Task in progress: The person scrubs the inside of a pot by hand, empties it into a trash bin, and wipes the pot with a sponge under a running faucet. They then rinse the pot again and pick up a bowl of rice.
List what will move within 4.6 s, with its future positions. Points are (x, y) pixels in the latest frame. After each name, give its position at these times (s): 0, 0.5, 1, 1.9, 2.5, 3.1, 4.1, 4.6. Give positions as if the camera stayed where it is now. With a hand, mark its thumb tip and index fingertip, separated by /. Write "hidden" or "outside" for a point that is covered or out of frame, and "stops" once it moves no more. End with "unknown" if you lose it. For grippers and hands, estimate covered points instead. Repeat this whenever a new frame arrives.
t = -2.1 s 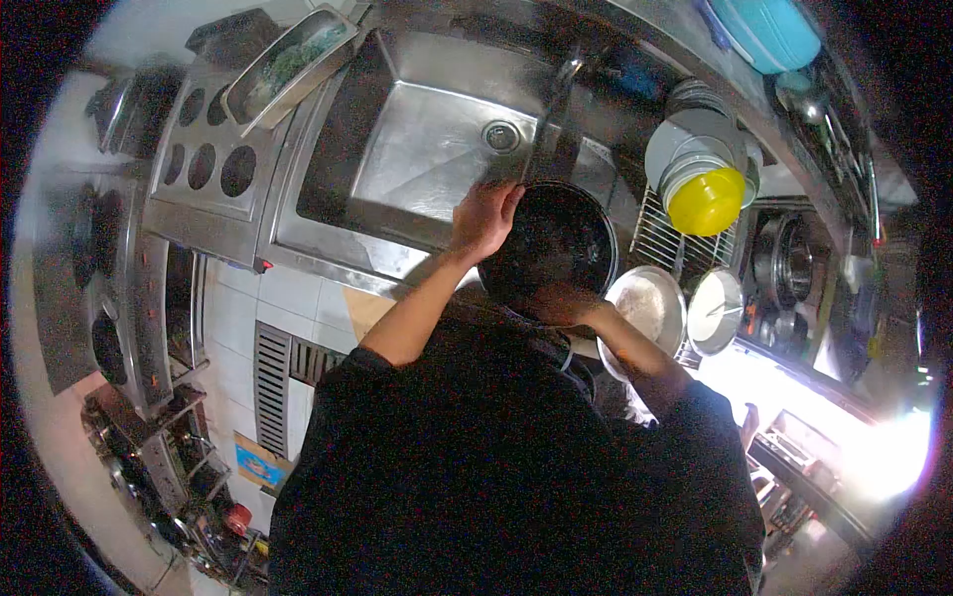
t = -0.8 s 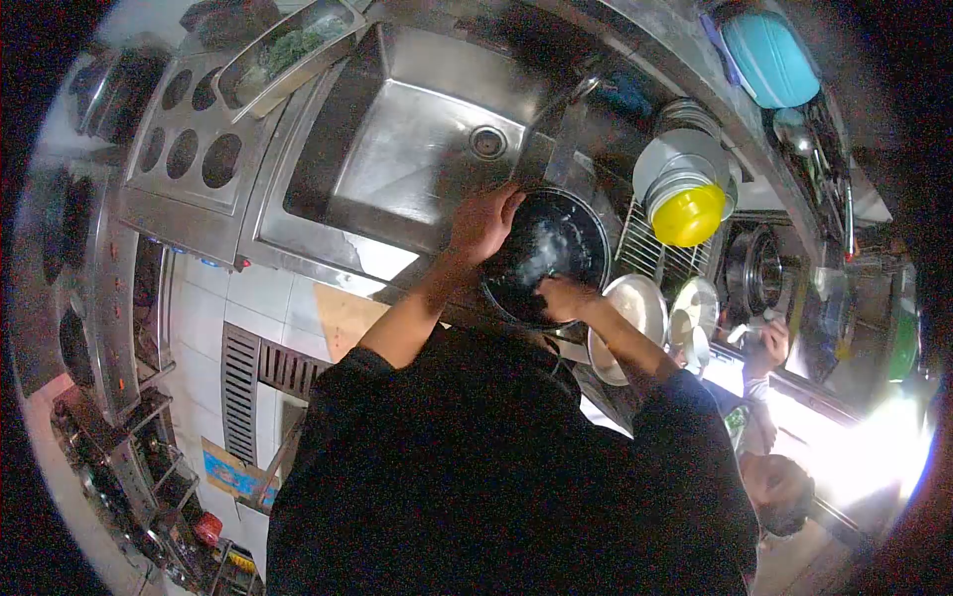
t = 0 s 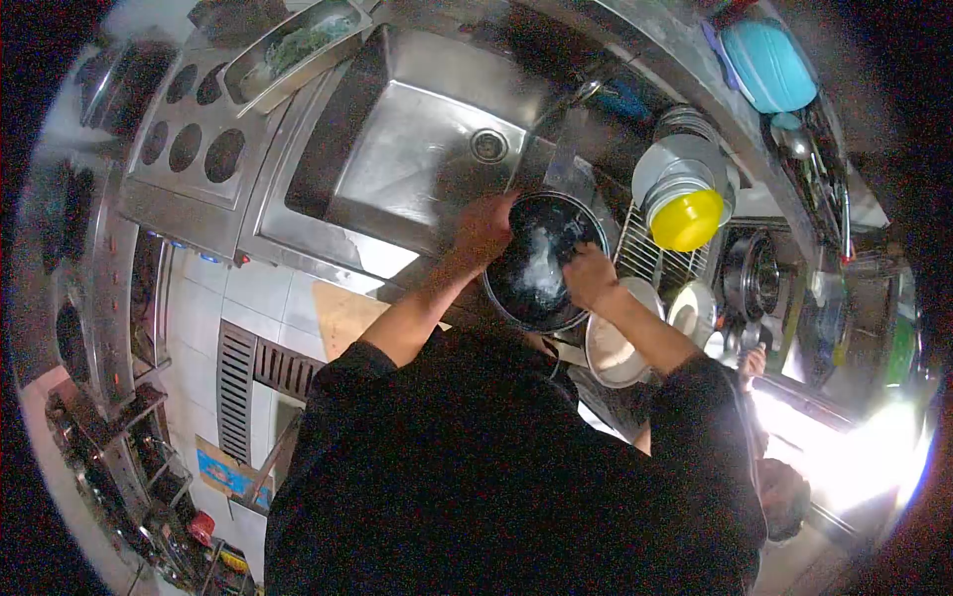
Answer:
left hand: (511, 209)/(515, 188) (512, 213)/(516, 189) (512, 215)/(520, 188) (509, 218)/(518, 189) (495, 215)/(498, 194) (530, 200)/(539, 183) stops
right hand: (578, 286)/(580, 278) (571, 282)/(571, 256) (553, 298)/(562, 266) (562, 282)/(569, 260) (547, 263)/(569, 246) (555, 259)/(587, 246) (546, 245)/(574, 225) (534, 233)/(546, 202)

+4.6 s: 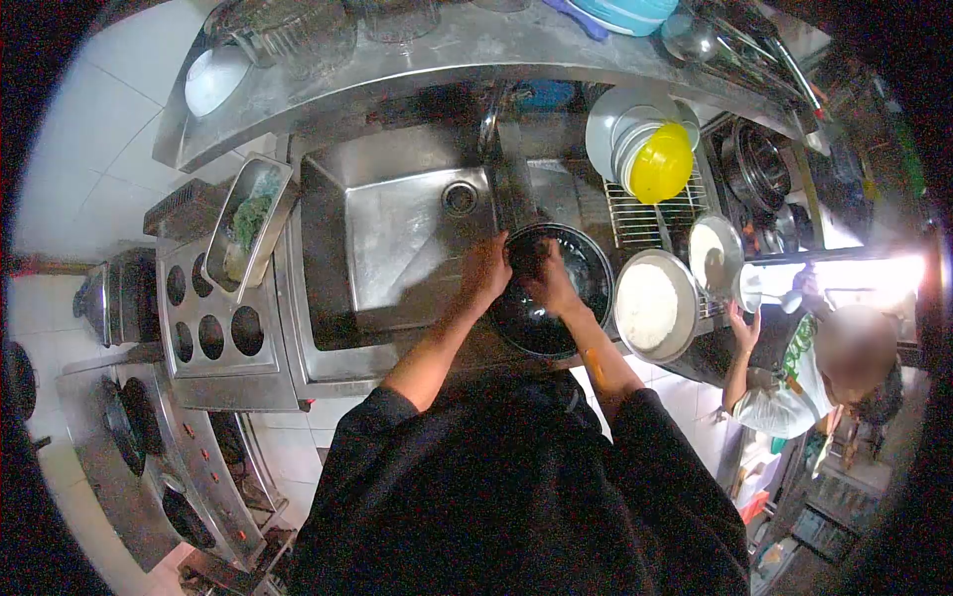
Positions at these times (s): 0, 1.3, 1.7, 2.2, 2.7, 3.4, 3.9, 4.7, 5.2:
right hand: (525, 272)/(518, 241) (513, 276)/(508, 241) (557, 253)/(556, 238) (557, 244)/(549, 242) (560, 239)/(550, 234) (547, 238)/(541, 233) (542, 237)/(539, 231) (560, 239)/(550, 236) (561, 248)/(554, 245)

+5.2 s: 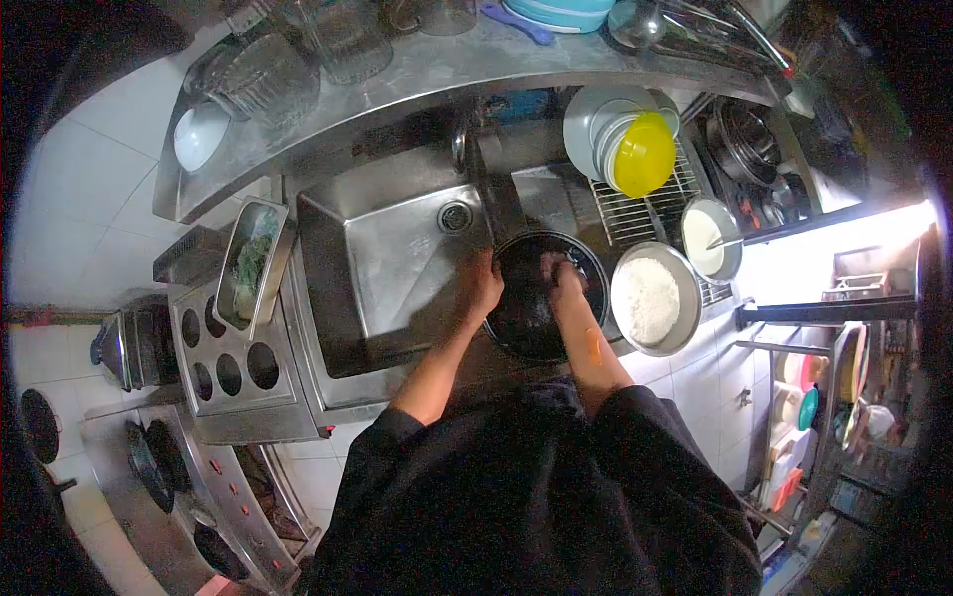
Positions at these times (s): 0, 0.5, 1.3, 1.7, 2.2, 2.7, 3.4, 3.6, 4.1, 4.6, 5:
right hand: (556, 254)/(548, 251) (565, 254)/(557, 252) (567, 256)/(565, 250) (566, 258)/(562, 252) (568, 252)/(563, 245) (552, 265)/(552, 265) (554, 337)/(558, 330) (548, 333)/(548, 323) (530, 331)/(521, 310) (552, 356)/(545, 350) (528, 350)/(515, 338)

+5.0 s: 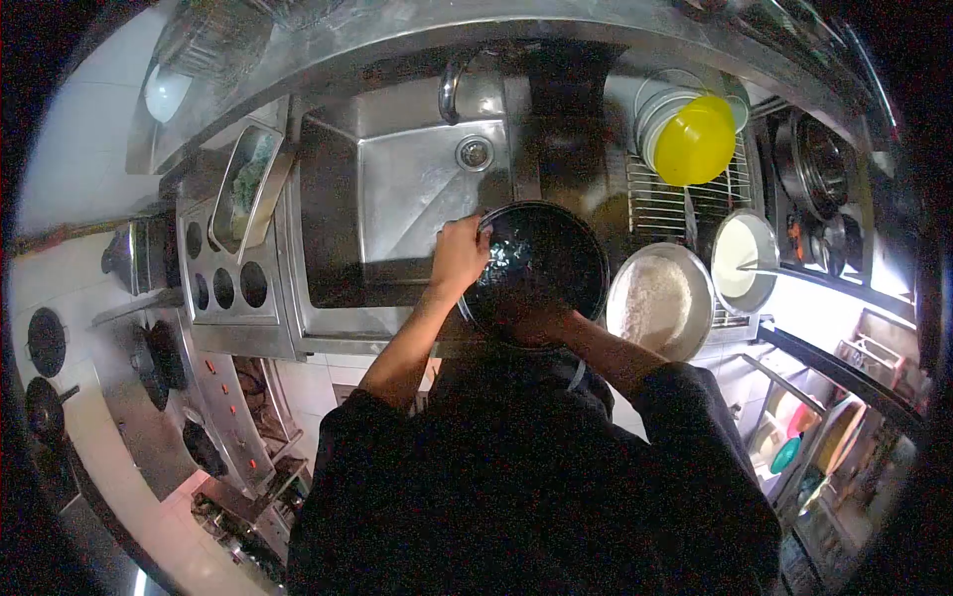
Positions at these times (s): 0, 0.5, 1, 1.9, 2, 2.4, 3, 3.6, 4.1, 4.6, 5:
gold pot with black interior: (533, 276) (535, 275) (524, 281) (535, 264) (539, 256) (553, 242) (528, 231) (501, 228) (488, 229) (474, 230) (461, 235)
left hand: (487, 225)/(481, 224) (489, 224)/(480, 222) (483, 263)/(463, 236) (471, 233)/(463, 222) (473, 216)/(472, 219) (484, 194)/(488, 189) (470, 188)/(484, 186) unknown
right hand: (510, 322)/(501, 304) (515, 296)/(516, 292) (571, 254)/(576, 236) (604, 255)/(616, 219) (610, 253)/(620, 212) (624, 237)/(637, 196) (586, 213)/(592, 179) (562, 200)/(568, 181) (541, 194)/(542, 170) (524, 192)/(503, 142) (505, 194)/(478, 149)

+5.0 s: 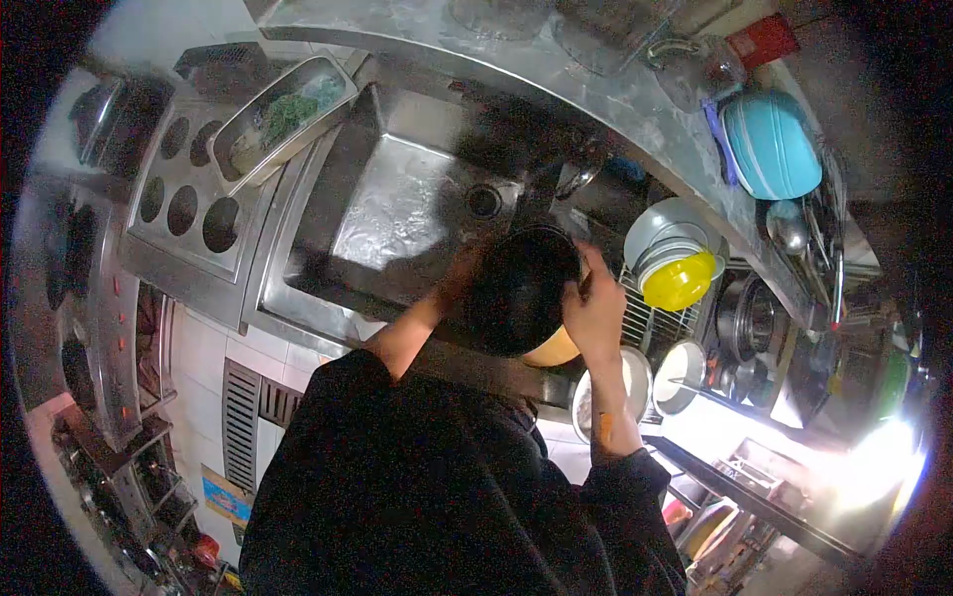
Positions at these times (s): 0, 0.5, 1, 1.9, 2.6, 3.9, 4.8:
gold pot with black interior: (529, 295) (510, 294) (521, 300) (521, 316) (526, 324) (533, 318) (524, 321)
right hand: (579, 280)/(583, 238) (560, 283)/(558, 231) (567, 286)/(563, 233) (557, 310)/(554, 253) (546, 326)/(542, 262) (523, 330)/(520, 269) (517, 324)/(513, 263)

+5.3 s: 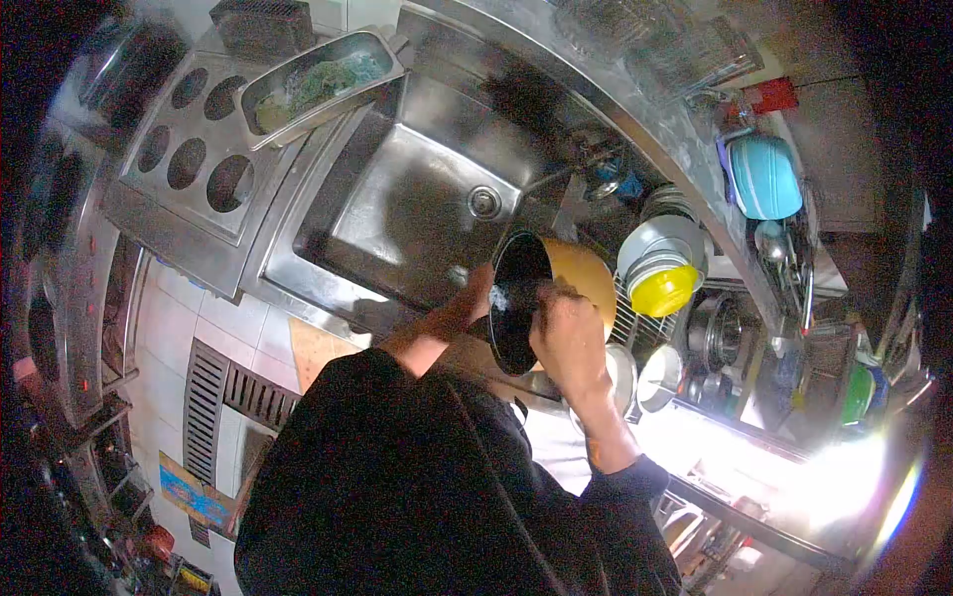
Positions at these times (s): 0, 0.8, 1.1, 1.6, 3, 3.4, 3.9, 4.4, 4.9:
gold pot with black interior: (549, 301) (519, 297) (498, 298) (462, 332) (336, 548) (374, 575) (378, 556) stops
left hand: (513, 266)/(527, 251) (488, 262)/(503, 252) (472, 259)/(486, 253) (465, 275)/(478, 275) (300, 527)/(309, 518) (362, 528)/(367, 522) (379, 501)/(378, 494) (379, 526)/(375, 523) (378, 493)/(379, 489)
right hand: (548, 310)/(545, 297) (518, 330)/(518, 300) (523, 340)/(517, 313) (463, 392)/(475, 346) (366, 575)/(337, 579) (380, 578)/(360, 575) (388, 561)/(368, 554) (376, 553)/(358, 558) (384, 558)/(367, 560)

